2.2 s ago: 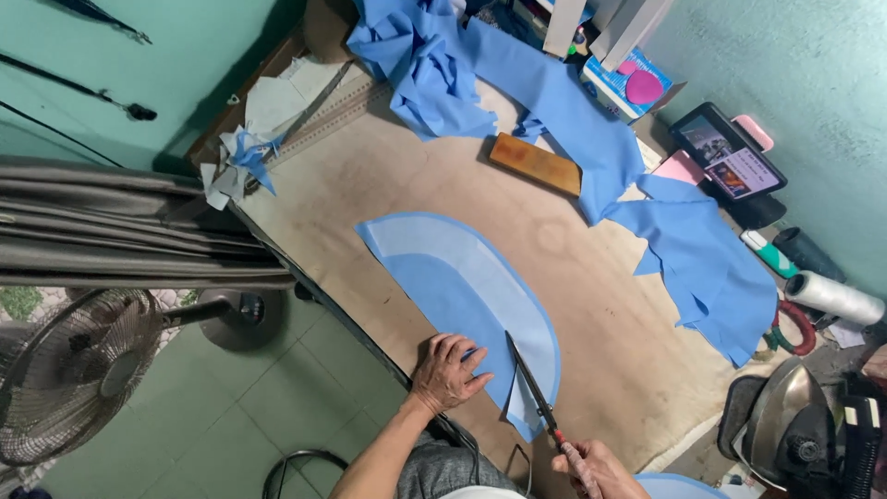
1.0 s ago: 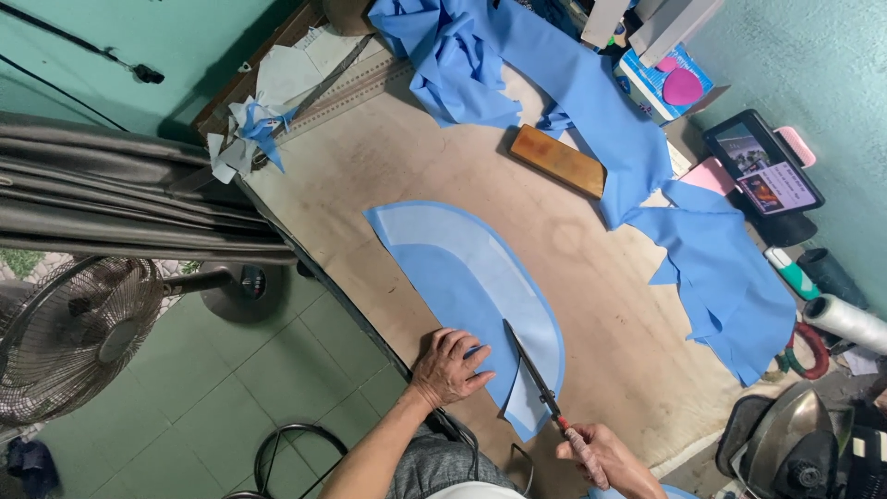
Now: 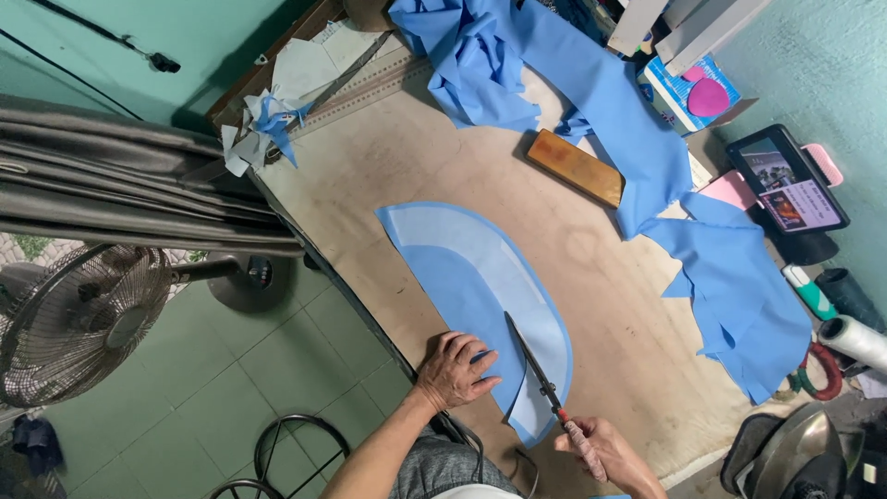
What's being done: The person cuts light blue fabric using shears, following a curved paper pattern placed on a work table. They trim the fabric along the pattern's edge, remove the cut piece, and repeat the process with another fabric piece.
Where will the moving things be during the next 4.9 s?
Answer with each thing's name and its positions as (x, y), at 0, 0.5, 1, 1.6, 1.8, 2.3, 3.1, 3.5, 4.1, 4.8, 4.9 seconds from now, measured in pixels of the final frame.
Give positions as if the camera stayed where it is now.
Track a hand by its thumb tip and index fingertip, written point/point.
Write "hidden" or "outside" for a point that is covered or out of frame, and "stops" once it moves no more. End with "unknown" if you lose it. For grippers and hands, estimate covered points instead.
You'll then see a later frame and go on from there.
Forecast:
large tailor's shears with wrapped handles: (547, 390) (544, 381) (545, 380) (541, 380) (543, 378) (543, 379) (541, 372) (541, 373) (544, 365) (538, 360) (540, 359)
right hand: (572, 418)/(553, 438) (564, 410)/(549, 429) (561, 415)/(552, 428) (561, 412)/(555, 422) (569, 409)/(557, 421) (569, 402)/(550, 431) (568, 405)/(557, 406) (569, 399)/(551, 424) (570, 393)/(554, 418) (564, 386)/(546, 411) (569, 383)/(551, 411)

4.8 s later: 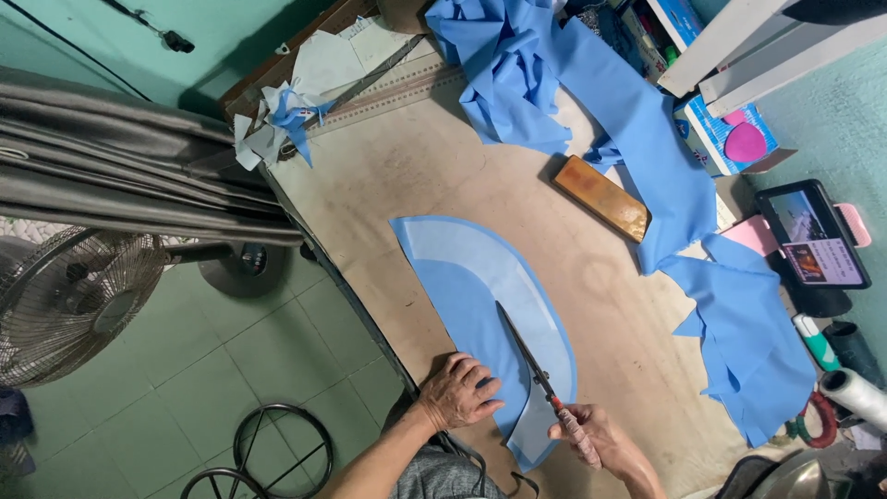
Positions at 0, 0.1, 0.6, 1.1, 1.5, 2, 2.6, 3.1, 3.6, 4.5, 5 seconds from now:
large tailor's shears with wrapped handles: (542, 378) (543, 377) (541, 372) (540, 366) (543, 364) (547, 358) (540, 349) (543, 349) (546, 341) (547, 325) (545, 315)
left hand: (504, 401)/(497, 382) (505, 400)/(496, 381) (502, 400)/(495, 381) (502, 400)/(494, 381) (503, 398)/(494, 380) (466, 310)/(454, 289) (461, 306)/(454, 288) (454, 283)/(449, 263) (453, 284)/(445, 258) (453, 284)/(439, 250) (454, 286)/(434, 244)
right hand: (566, 407)/(547, 432) (570, 404)/(551, 431) (570, 408)/(560, 418) (573, 399)/(557, 413) (574, 394)/(559, 419) (572, 385)/(557, 406) (573, 372)/(567, 394) (578, 391)/(576, 398) (582, 381)/(579, 391) (573, 358)/(588, 376) (577, 344)/(593, 362)

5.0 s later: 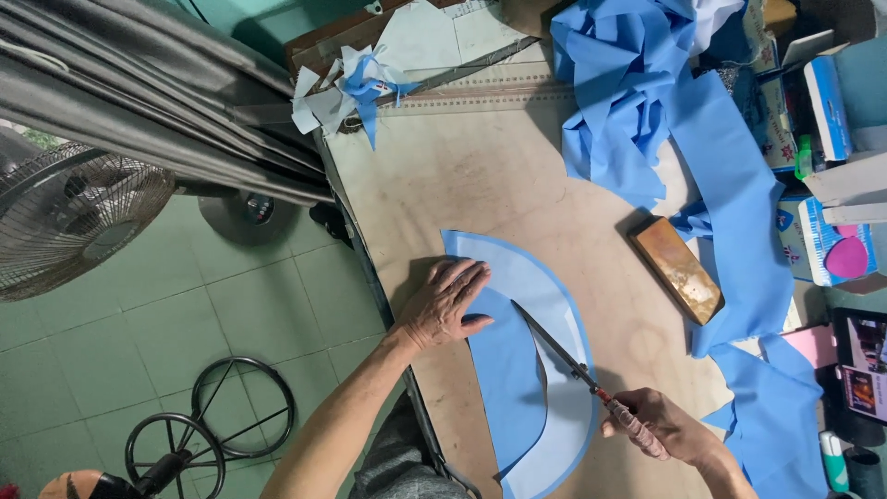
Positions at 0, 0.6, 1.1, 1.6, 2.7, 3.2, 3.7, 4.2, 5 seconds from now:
large tailor's shears with wrapped handles: (581, 371) (583, 359) (582, 345) (581, 334) (572, 319) (559, 310) (548, 304) (541, 300) (512, 370)
curved blue fabric piece with white pattern: (554, 310) (554, 310) (554, 310) (554, 310) (554, 310) (554, 310) (554, 310) (554, 310) (560, 335)
left hand: (493, 317)/(488, 271) (492, 317)/(486, 270) (492, 316)/(484, 268) (482, 305)/(472, 270) (480, 310)/(463, 266) (479, 308)/(462, 263) (481, 309)/(460, 259) (478, 308)/(460, 257) (441, 266)/(444, 250)
right hand: (614, 416)/(618, 433) (614, 399)/(643, 414) (608, 382)/(632, 399) (617, 369)/(647, 362) (607, 334)/(640, 336) (595, 330)/(626, 331) (590, 329)/(619, 318) (582, 325)/(605, 322) (533, 410)/(518, 427)

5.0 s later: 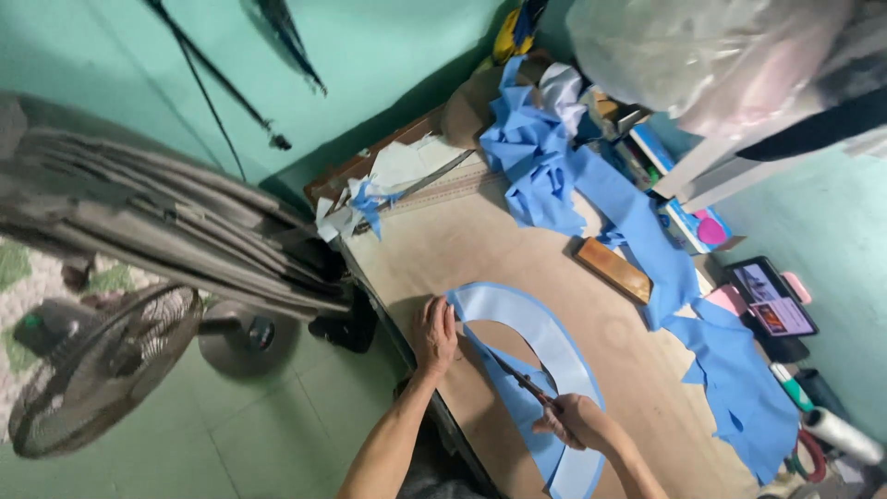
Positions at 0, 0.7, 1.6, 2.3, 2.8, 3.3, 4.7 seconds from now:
large tailor's shears with wrapped handles: (524, 380) (526, 336) (507, 337) (482, 381) (480, 386) (478, 389) (475, 368)
curved blue fabric piece with white pattern: (549, 337) (537, 327) (537, 327) (567, 357) (568, 357) (565, 356) (559, 352)
semicircular blue fabric offcut: (521, 405) (522, 389) stops
left hand: (449, 308)/(448, 298) (482, 363)/(478, 371) (490, 373)/(483, 374) (446, 295)/(447, 292) stops
right hand: (550, 407)/(543, 425) (552, 365)/(569, 366) (537, 351)/(538, 368) (498, 404)/(487, 406) (491, 415)/(481, 424) (486, 420)/(483, 429) (486, 390)/(476, 399)

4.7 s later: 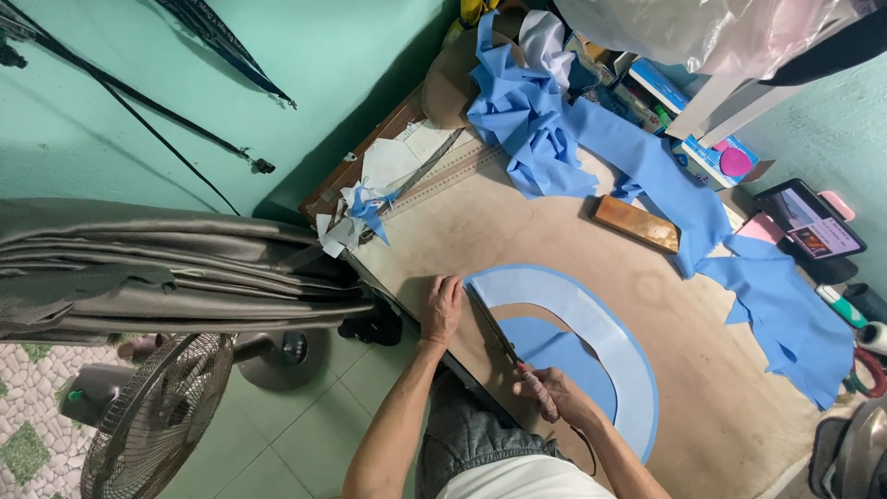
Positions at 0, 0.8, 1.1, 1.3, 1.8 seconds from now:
large tailor's shears with wrapped handles: (510, 351) (505, 348) (529, 393) (565, 427) (626, 470)
semicircular blue fabric offcut: (561, 355) (561, 355) (561, 355) (561, 355) (570, 372)
left hand: (460, 282)/(461, 279) (443, 280)/(447, 272) (473, 300)/(467, 288) (482, 307)/(481, 307) (562, 351)/(559, 352)
right hand: (526, 370)/(518, 381) (522, 371)/(507, 381) (547, 427)/(547, 444) (570, 460)/(558, 451) outside/(588, 490)

